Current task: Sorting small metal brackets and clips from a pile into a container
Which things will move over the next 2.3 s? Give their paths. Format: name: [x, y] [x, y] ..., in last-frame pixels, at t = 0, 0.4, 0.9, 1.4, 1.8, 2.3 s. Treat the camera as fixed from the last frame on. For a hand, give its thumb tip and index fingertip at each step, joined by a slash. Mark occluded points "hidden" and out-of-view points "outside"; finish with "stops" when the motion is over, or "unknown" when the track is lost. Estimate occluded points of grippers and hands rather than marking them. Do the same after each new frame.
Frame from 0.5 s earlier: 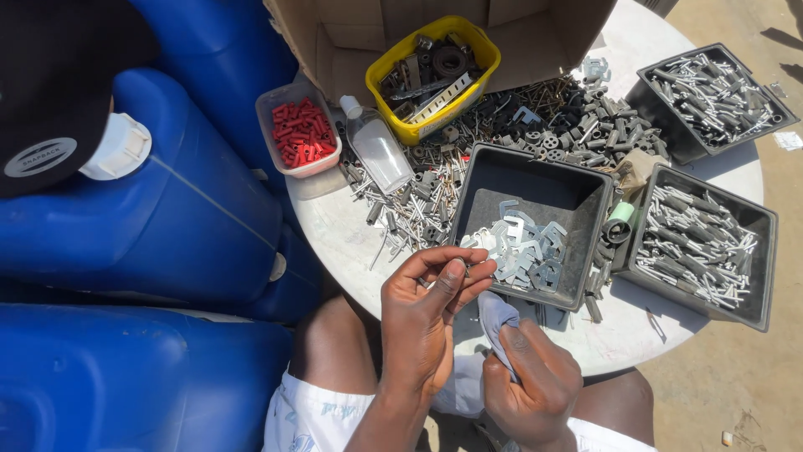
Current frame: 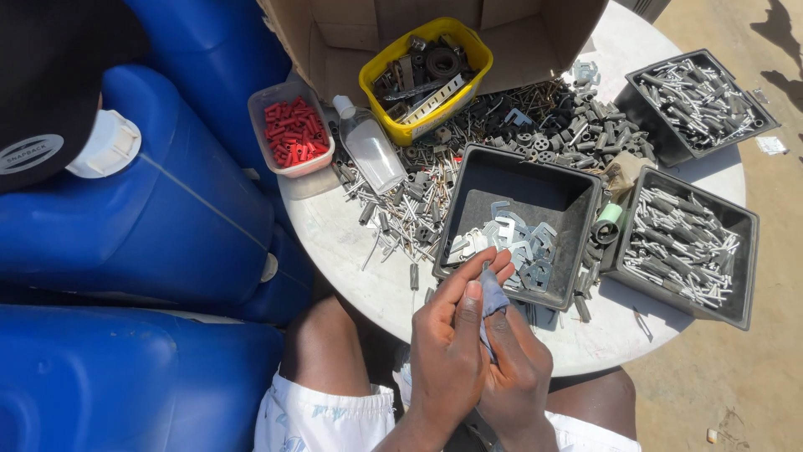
blue-grey cloth: [492, 299] [490, 291] [481, 293] [473, 294] [468, 297] [488, 315]
small metal piece: [486, 266] hidden hidden hidden hidden [443, 262]
left hand: [474, 285]/[497, 252] [475, 287]/[500, 261] [466, 290]/[490, 263] [454, 289]/[483, 263] [452, 278]/[480, 265] [445, 259]/[458, 251]
right hand: [478, 320]/[475, 303] [493, 312]/[478, 307] [478, 315]/[469, 295] [465, 317]/[462, 298] [471, 323]/[461, 322] [489, 336]/[489, 333]

